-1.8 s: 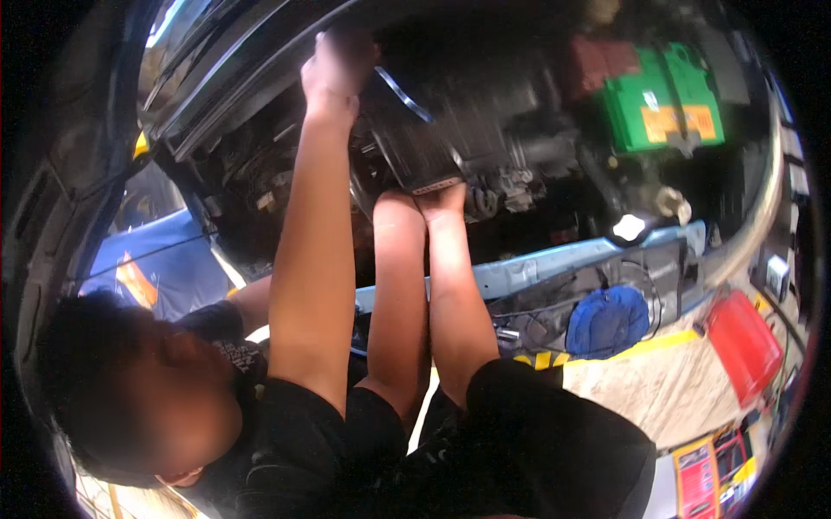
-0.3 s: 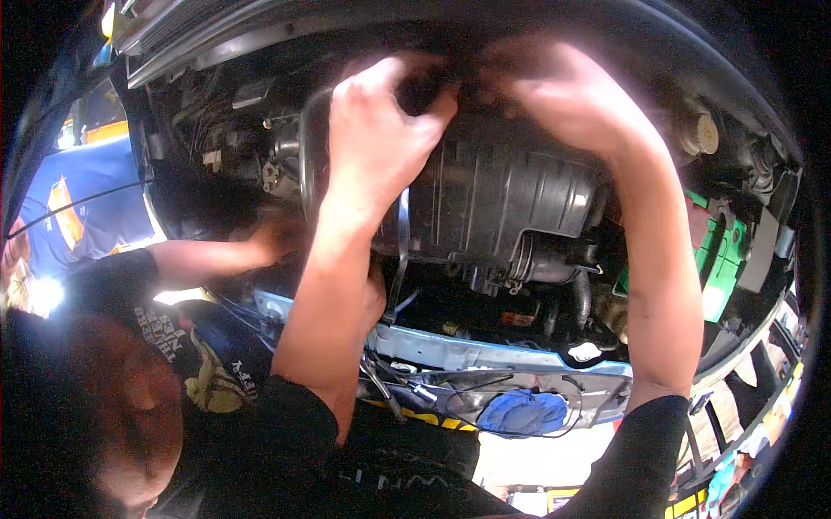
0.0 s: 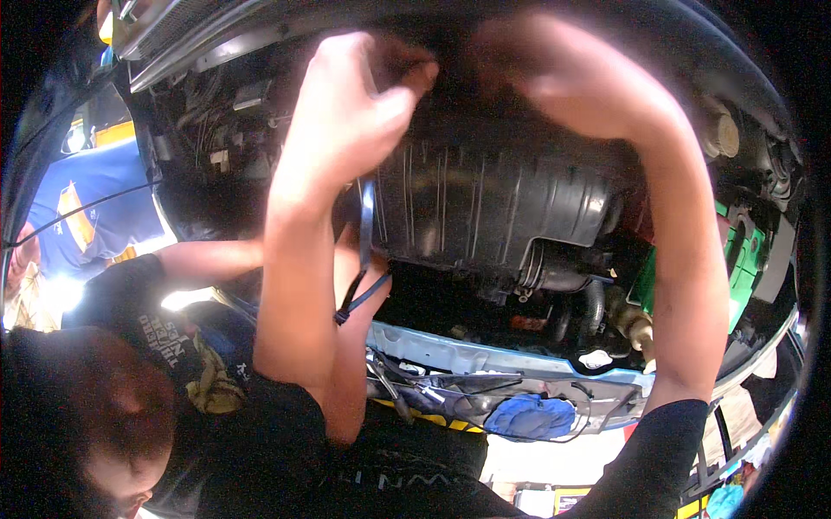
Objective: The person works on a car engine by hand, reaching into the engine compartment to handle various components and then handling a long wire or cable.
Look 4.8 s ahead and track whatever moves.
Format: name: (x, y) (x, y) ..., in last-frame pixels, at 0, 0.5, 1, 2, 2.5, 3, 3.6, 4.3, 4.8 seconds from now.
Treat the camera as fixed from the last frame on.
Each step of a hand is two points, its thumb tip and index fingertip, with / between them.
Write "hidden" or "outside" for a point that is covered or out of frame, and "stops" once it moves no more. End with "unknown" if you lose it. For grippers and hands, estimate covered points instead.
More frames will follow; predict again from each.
long black cable of joined zip ties: (366, 234) (350, 224) (381, 219) (378, 209) (378, 207) (389, 215) (475, 227) hidden hidden
left hand: (413, 73)/(412, 60) (420, 69)/(418, 50) (428, 70)/(443, 45) (441, 64)/(440, 55) (426, 73)/(435, 54) (430, 73)/(437, 56) (444, 74)/(433, 50) (446, 44)/(446, 40) (434, 27)/(442, 32)
right hand: (497, 73)/(475, 48) (477, 54)/(468, 59) (514, 79)/(494, 52) (477, 79)/(469, 55) (485, 71)/(492, 43) (505, 77)/(494, 41) (478, 44)/(469, 48) (491, 77)/(483, 63) (477, 44)/(473, 63)

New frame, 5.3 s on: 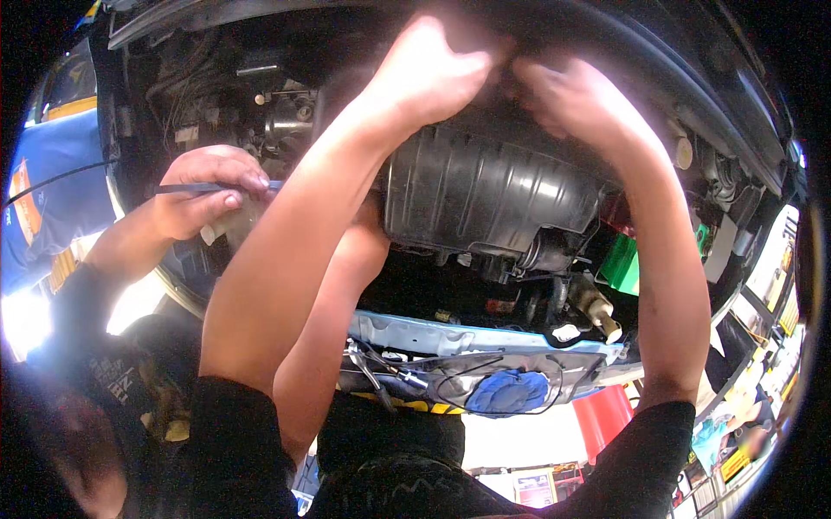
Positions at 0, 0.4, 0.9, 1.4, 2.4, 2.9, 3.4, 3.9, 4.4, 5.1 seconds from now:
left hand: (509, 42)/(512, 56) (494, 43)/(495, 54) (496, 58)/(493, 57) (493, 54)/(487, 55) (499, 30)/(511, 46) (494, 17)/(498, 38) (496, 13)/(517, 36) (502, 20)/(520, 39) (498, 21)/(505, 39) (515, 61)/(516, 54)
right hand: (512, 75)/(516, 95) (508, 46)/(517, 58) (526, 41)/(516, 57) (535, 40)/(531, 60) (535, 91)/(524, 73) (547, 86)/(539, 70) (547, 75)/(530, 60) (548, 49)/(543, 74) (532, 47)/(539, 82) (536, 34)/(535, 68)

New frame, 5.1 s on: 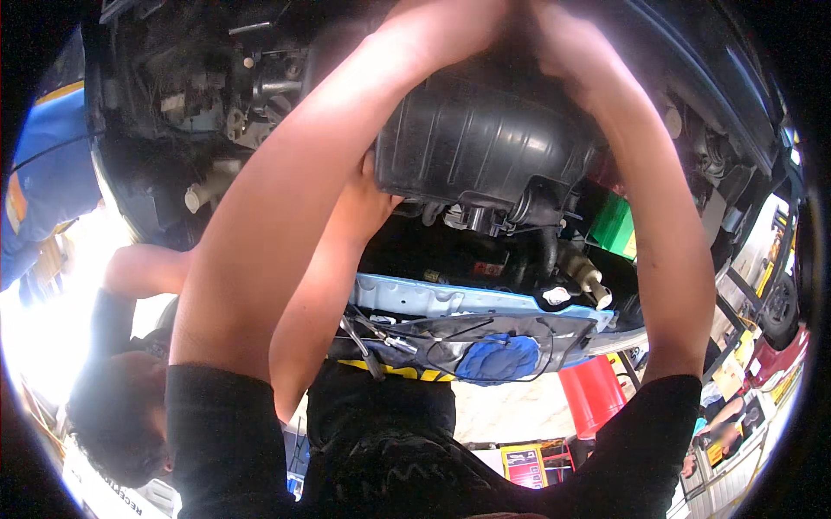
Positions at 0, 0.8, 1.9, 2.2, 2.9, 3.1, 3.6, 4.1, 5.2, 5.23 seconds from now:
left hand: (505, 18)/(506, 13) outside (499, 8)/(498, 12) outside (504, 1)/(507, 1) (500, 5)/(504, 5) (504, 4)/(501, 6) outside outside/(516, 4) outside/(517, 3)
right hand: outside/(525, 27) (528, 0)/(527, 34) outside/(539, 24) (534, 9)/(530, 26) (527, 34)/(520, 25) (538, 42)/(525, 30) (525, 41)/(520, 29) (553, 36)/(528, 30) (566, 16)/(554, 26) (567, 18)/(554, 27)

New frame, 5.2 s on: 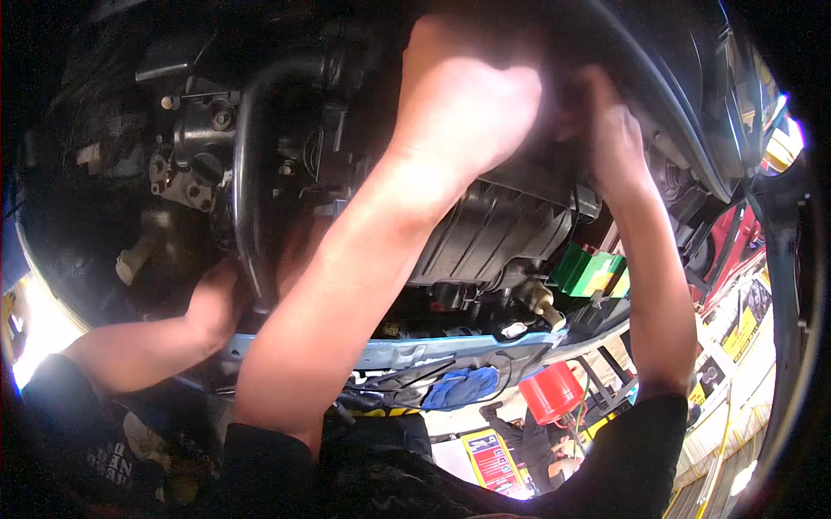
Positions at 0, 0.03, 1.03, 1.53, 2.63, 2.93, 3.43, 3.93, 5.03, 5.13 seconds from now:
long black cable of joined zip ties: hidden hidden hidden hidden hidden (505, 422) (433, 470) (455, 436) outside outside
left hand: (536, 37)/(526, 58) (534, 37)/(529, 58) (447, 49)/(470, 67) (538, 59)/(547, 74) (483, 61)/(477, 51) (505, 81)/(489, 45) (406, 327)/(386, 305) (424, 393)/(428, 379) outside outside
right hand: (577, 75)/(549, 75) (575, 76)/(548, 75) (565, 93)/(552, 79) (538, 71)/(562, 123) (615, 129)/(584, 148) (622, 422)/(586, 404) (491, 518)/(476, 507) (519, 449)/(507, 456) outside outside

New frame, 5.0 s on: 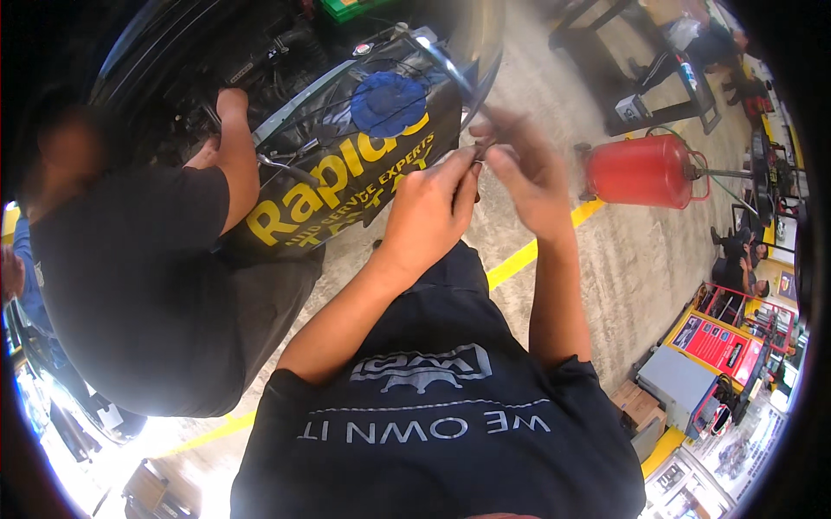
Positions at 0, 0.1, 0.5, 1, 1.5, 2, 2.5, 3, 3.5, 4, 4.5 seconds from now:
long black cable of joined zip ties: (478, 145) (501, 134) (546, 67) (519, 91) (505, 96) (498, 81) (524, 84) (527, 119) (508, 162) (521, 194) (499, 170)
left hand: (478, 173)/(479, 160) (493, 173)/(490, 159) (493, 50)/(498, 32) (509, 62)/(507, 104) (502, 86)/(505, 117) (480, 75)/(487, 107) (353, 118)/(367, 140) (374, 165)/(383, 188) (446, 211)/(443, 216) (476, 220)/(474, 224) (410, 152)/(444, 193)
right hand: (494, 143)/(483, 123) (500, 147)/(488, 133) (574, 88)/(557, 96) (534, 86)/(528, 107) (516, 90)/(521, 107) (513, 69)/(517, 92) (598, 62)/(601, 91) (610, 79)/(615, 103) (639, 145)/(634, 140) (611, 190)/(606, 184) (621, 130)/(622, 152)

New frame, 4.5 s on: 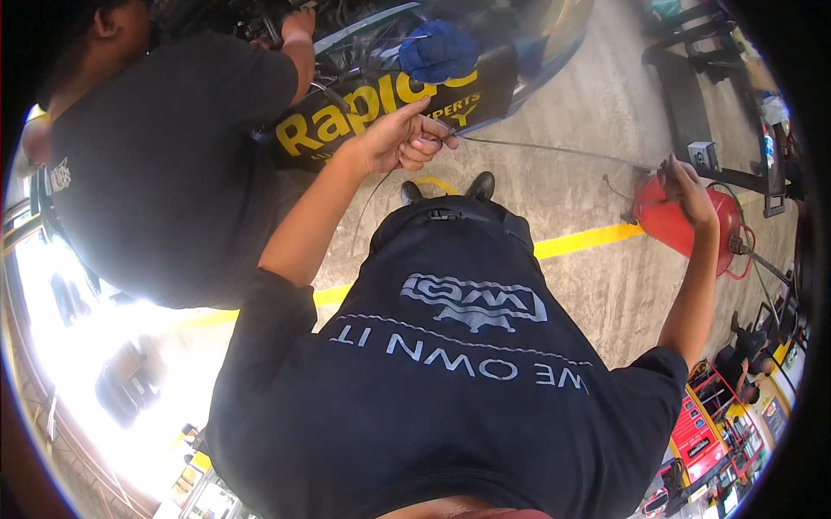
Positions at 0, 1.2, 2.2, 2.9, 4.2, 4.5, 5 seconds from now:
long black cable of joined zip ties: (519, 144) (532, 96) (540, 49) (532, 65) (553, 84) (545, 95) (501, 155)
left hand: (428, 99)/(452, 148) (412, 84)/(428, 103) (397, 85)/(411, 92) (380, 89)/(382, 102) (402, 125)/(410, 136) (382, 137)/(385, 136) (372, 153)/(373, 144)
right hand: (672, 156)/(666, 179) (685, 128)/(673, 122) (682, 102)/(663, 87) (701, 89)/(697, 111) (753, 124)/(749, 104) (746, 154)/(742, 139) (644, 173)/(636, 170)

